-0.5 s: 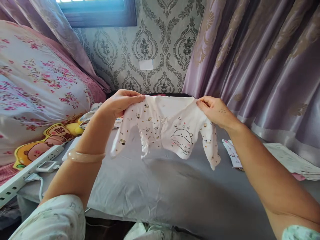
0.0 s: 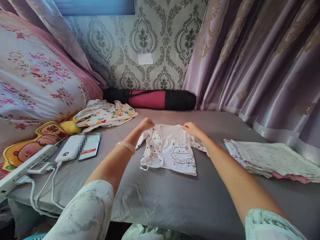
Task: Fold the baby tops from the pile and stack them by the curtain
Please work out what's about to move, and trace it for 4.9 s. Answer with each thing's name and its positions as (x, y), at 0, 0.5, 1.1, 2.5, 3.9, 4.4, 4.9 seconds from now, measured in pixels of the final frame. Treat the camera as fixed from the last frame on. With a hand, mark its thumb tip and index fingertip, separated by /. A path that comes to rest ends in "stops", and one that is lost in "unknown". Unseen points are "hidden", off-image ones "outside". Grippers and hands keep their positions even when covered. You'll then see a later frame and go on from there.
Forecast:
white baby top with cartoon print: (169, 148) (169, 148) (170, 138) (170, 134) stops
left hand: (154, 126)/(154, 127) (159, 127)/(157, 127) (160, 119)/(158, 120) (140, 125)/(139, 127) unknown
right hand: (183, 127)/(183, 130) (182, 129)/(181, 131) (180, 122)/(180, 123) (201, 135)/(200, 133) (196, 137)/(200, 138) (201, 130)/(201, 128) (209, 129)/(204, 127)

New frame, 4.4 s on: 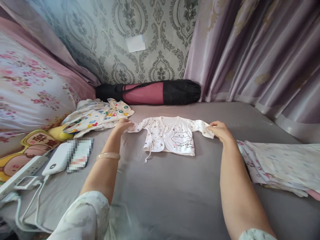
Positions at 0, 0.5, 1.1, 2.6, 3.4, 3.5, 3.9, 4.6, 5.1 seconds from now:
right hand: (206, 129)/(207, 127) (216, 127)/(210, 125) (220, 130)/(216, 127) (181, 127)/(181, 121) (169, 142)/(169, 143) (169, 140)/(169, 141) (167, 137)/(167, 137) (164, 137)/(165, 137) (166, 135)/(164, 138)

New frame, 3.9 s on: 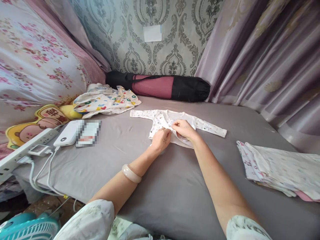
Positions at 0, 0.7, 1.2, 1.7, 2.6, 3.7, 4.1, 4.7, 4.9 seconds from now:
left hand: (170, 133)/(171, 137) (171, 137)/(174, 140) (157, 131)/(158, 129) (154, 131)/(151, 129) (150, 130)/(151, 127) (161, 133)/(161, 127) (163, 131)/(164, 130) (166, 134)/(169, 136) (164, 135)/(168, 135)
right hand: (172, 128)/(172, 128) (170, 128)/(171, 128) (172, 127)/(169, 129) (183, 135)/(187, 128) (169, 119)/(170, 117) (159, 116)/(163, 112) (175, 109)/(172, 110) (173, 121)/(169, 122) (171, 120)/(168, 119)

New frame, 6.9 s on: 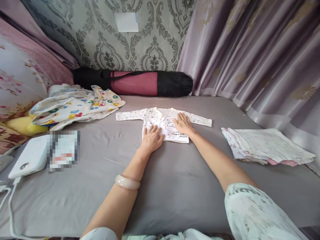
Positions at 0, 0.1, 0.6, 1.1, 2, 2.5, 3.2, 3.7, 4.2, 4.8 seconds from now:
left hand: (164, 136)/(162, 130) (163, 135)/(162, 130) (152, 131)/(153, 126) (148, 131)/(151, 128) (135, 129)/(137, 123) (138, 128)/(141, 125) (154, 131)/(152, 126) (171, 126)/(173, 122) (178, 120)/(181, 118) (185, 119)/(183, 114)
right hand: (174, 119)/(178, 115) (173, 120)/(177, 115) (163, 127)/(163, 122) (153, 119)/(155, 119) (147, 130)/(151, 131) (164, 116)/(163, 117) (161, 121)/(162, 116) (178, 119)/(182, 115) (210, 119)/(206, 117) (208, 116)/(206, 117)

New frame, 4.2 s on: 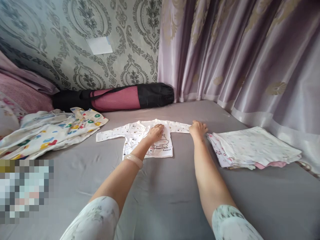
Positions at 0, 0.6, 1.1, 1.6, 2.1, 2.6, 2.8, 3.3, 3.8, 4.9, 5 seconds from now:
left hand: (161, 131)/(165, 128) (169, 129)/(168, 124) (171, 131)/(168, 121) (167, 127)/(164, 119) (145, 123)/(146, 122) (148, 127)/(149, 125) (146, 126)/(147, 124) (141, 130)/(143, 126) (140, 131)/(143, 127) (140, 132)/(143, 129) (139, 131)/(141, 127)
right hand: (193, 125)/(191, 123) (192, 122)/(191, 123) (189, 113)/(186, 112) (176, 113)/(175, 114) (160, 119)/(157, 119) (180, 111)/(173, 111) (174, 114)/(170, 114) (161, 129)/(160, 123) (162, 129)/(163, 123) (149, 128)/(152, 121) (143, 131)/(145, 125)

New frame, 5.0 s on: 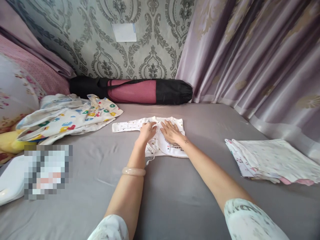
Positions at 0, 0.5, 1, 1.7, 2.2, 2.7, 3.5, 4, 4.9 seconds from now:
left hand: (156, 127)/(157, 124) (150, 125)/(152, 122) (120, 124)/(117, 123) (117, 127)/(115, 127) (116, 115)/(115, 115) (124, 110)/(123, 111) unknown
right hand: (161, 128)/(162, 122) (159, 127)/(160, 122) (154, 131)/(156, 124) (143, 125)/(144, 124) (137, 130)/(143, 119) (142, 120)/(146, 115) (172, 115)/(163, 119) (167, 124)/(165, 119) (162, 128)/(161, 121)

